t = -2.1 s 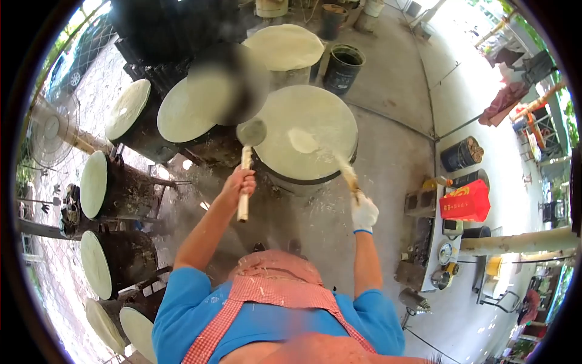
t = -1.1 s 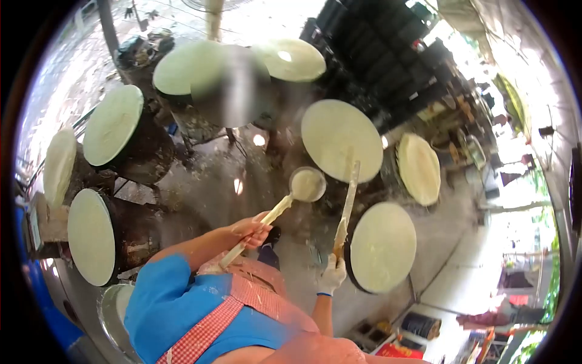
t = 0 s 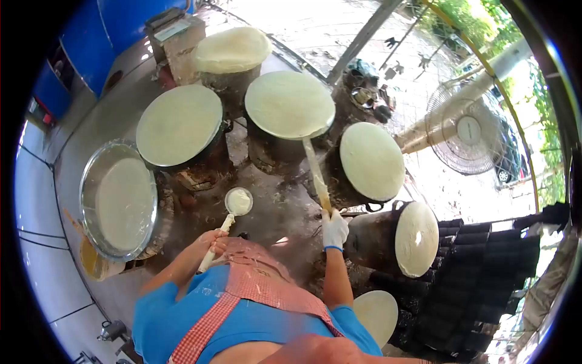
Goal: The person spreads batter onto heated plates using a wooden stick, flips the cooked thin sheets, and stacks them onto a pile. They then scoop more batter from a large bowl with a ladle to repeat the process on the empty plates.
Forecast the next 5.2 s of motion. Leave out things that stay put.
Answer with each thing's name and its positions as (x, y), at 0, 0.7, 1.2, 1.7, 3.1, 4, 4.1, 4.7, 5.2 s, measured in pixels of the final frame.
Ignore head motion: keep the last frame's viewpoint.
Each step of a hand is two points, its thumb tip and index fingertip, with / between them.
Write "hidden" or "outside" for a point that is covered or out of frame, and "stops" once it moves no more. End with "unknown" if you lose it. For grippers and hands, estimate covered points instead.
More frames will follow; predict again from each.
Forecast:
metal ladle with wooden handle: (226, 225) (211, 215) (208, 207) (201, 191) (155, 207) (75, 229) (43, 224) (66, 208) (226, 159)
long flat wooden stick: (317, 177) (245, 120) (314, 14) outside (219, 53) (117, 198) (82, 179) (115, 177) (282, 188)
thin round cooked sheet: (289, 105) (289, 105) (318, 63) (335, 42) (230, 50) stops
left hand: (225, 231)/(216, 236) (211, 220)/(206, 228) (210, 216)/(210, 216) (202, 200)/(200, 200) (156, 211)/(159, 211) (76, 231)/(77, 229) (45, 228)/(46, 221) (70, 220)/(70, 231) (219, 157)/(222, 159)
right hand: (326, 211)/(332, 213) (285, 128)/(287, 120) (343, 43)/(346, 43) (310, 2)/(312, 1) (223, 58)/(226, 59) (125, 200)/(131, 189) (107, 185)/(111, 173) (154, 189)/(156, 185) (316, 219)/(321, 219)

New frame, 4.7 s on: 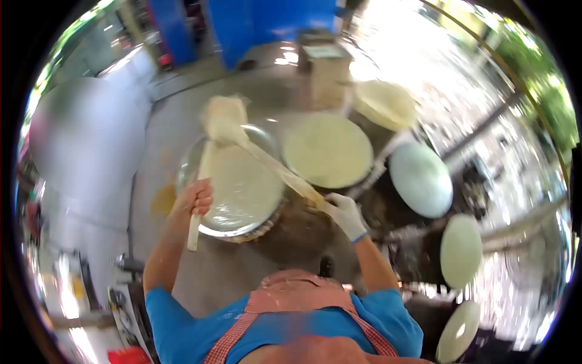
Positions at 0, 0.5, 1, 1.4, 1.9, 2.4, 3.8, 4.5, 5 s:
metal ladle with wooden handle: (207, 164) (378, 209) (422, 168) (434, 139) (377, 172) (379, 173) (364, 198) (341, 216) (326, 216)
long flat wooden stick: (280, 171) (399, 249) (449, 197) (449, 190) (429, 170) (453, 194) (427, 184) (423, 165) (423, 222)
left hand: (206, 178)/(199, 188) (373, 204)/(377, 208) (417, 175)/(420, 163) (426, 147)/(433, 133) (367, 183)/(376, 168) (371, 183)/(379, 168) (365, 221)/(361, 203) (343, 237)/(338, 220) (321, 232)/(321, 213)
right hand: (321, 206)/(320, 202) (412, 284)/(413, 286) (445, 228)/(447, 225) (443, 213)/(442, 215) (427, 193)/(427, 193) (447, 204)/(445, 203) (450, 206)/(445, 205) (446, 181)/(443, 181) (419, 249)/(420, 247)

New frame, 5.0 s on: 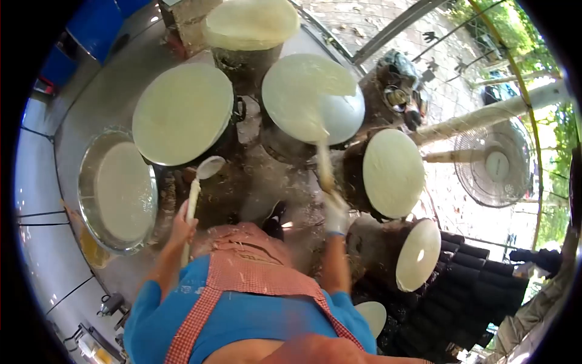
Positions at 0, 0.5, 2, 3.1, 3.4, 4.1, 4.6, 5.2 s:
metal ladle with wooden handle: (194, 200) (183, 218) (231, 188) (241, 129) (286, 119) (284, 177) (343, 255) (421, 249)
long flat wooden stick: (324, 159) (285, 148) (370, 103) (352, 113) (347, 132) (327, 181) (385, 299) (414, 274)
left hand: (195, 222)/(189, 199) (180, 235)/(177, 243) (230, 214)/(223, 196) (240, 137)/(236, 146) (293, 121)/(287, 120) (281, 173)/(267, 187) (338, 252)/(342, 259) (422, 251)/(420, 252)
right hand: (327, 196)/(330, 191) (292, 171)/(294, 168) (372, 118)/(367, 120) (357, 151)/(358, 153) (349, 169)/(354, 170) (326, 223)/(334, 220) (367, 315)/(366, 315) (397, 288)/(398, 285)

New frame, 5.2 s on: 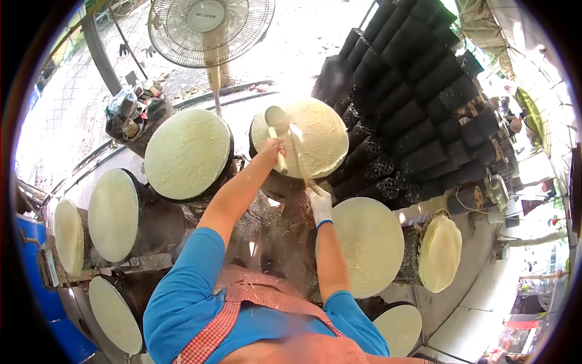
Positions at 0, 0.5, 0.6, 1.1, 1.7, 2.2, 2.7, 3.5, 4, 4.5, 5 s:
metal ladle with wooden handle: (276, 138) (251, 132) (234, 135) (173, 246) outside outside outside (145, 363) outside outside hidden
long flat wooden stick: (301, 159) (291, 161) (295, 156) (217, 168) (143, 313) (144, 361) hidden (73, 216) (67, 293) outside outside
thin round cooked sheet: (115, 314) (115, 314) (115, 314) (115, 314) (115, 314) (115, 314) (84, 311) (71, 238) stops
left hand: (279, 138)/(281, 140) (251, 130)/(251, 135) (232, 138)/(227, 148) (172, 249)/(173, 258) outside outside outside outside/(144, 361) outside outside unknown
right hand: (308, 190)/(309, 184) (299, 185)/(304, 187) (300, 186)/(304, 185) (250, 206)/(247, 199) (163, 306)/(164, 296) (142, 348)/(132, 342) (67, 323)/(67, 318) (71, 213)/(71, 213) (74, 283)/(76, 279) outside outside

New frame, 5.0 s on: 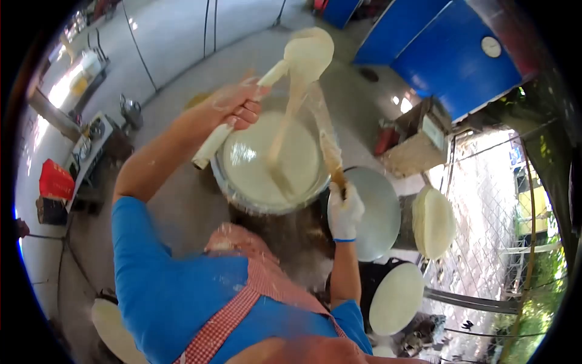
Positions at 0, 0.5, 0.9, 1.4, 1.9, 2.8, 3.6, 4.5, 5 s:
metal ladle with wooden handle: (268, 80) (246, 134) (309, 193) (382, 215) (389, 197) (310, 197) (280, 211) (265, 217) (257, 222)
long flat wooden stick: (326, 138) (300, 204) (324, 245) (392, 275) (388, 242) (373, 225) (374, 222) (383, 232) (384, 219)
left hand: (265, 93)/(268, 89) (246, 132)/(233, 138) (307, 190)/(302, 197) (376, 226)/(375, 215) (372, 205)/(386, 194) (292, 210)/(306, 193) (274, 231)/(276, 207) (264, 241)/(261, 218) (259, 242)/(254, 221)
right hand: (335, 185)/(344, 180) (305, 227)/(308, 228) (320, 280)/(320, 280) (370, 308)/(378, 304) (374, 263)/(377, 266) (363, 242)/(361, 240) (377, 253)/(374, 254) (391, 251)/(388, 252) (393, 244)/(390, 245)

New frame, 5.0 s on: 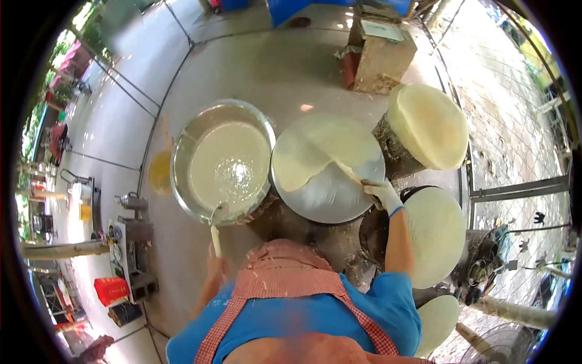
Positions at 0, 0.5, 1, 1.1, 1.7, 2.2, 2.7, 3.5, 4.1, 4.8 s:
metal ladle with wooden handle: (216, 239) (203, 256) (191, 241) (186, 244) (172, 256) (195, 253) (220, 250) (207, 241) (237, 210) (258, 234)
long flat wooden stick: (338, 164) (313, 163) (316, 234) (273, 214) (297, 240) (336, 223) (315, 227) (329, 198) (364, 215) (310, 242)
left hand: (224, 256)/(215, 240) (213, 270)/(202, 258) (192, 254)/(189, 241) (188, 255)/(186, 240) (170, 264)/(168, 271) (192, 264)/(187, 271) (215, 259)/(210, 268) (206, 247)/(199, 252) (235, 216)/(230, 222) (256, 232)/(256, 241)
right hand: (368, 186)/(366, 189) (345, 173)/(346, 173) (310, 276)/(313, 270) (278, 249)/(285, 243) (294, 264)/(299, 263) (321, 250)/(327, 248) (327, 249)/(331, 246) (328, 240)/(329, 236) (360, 237)/(364, 237) (307, 278)/(319, 277)

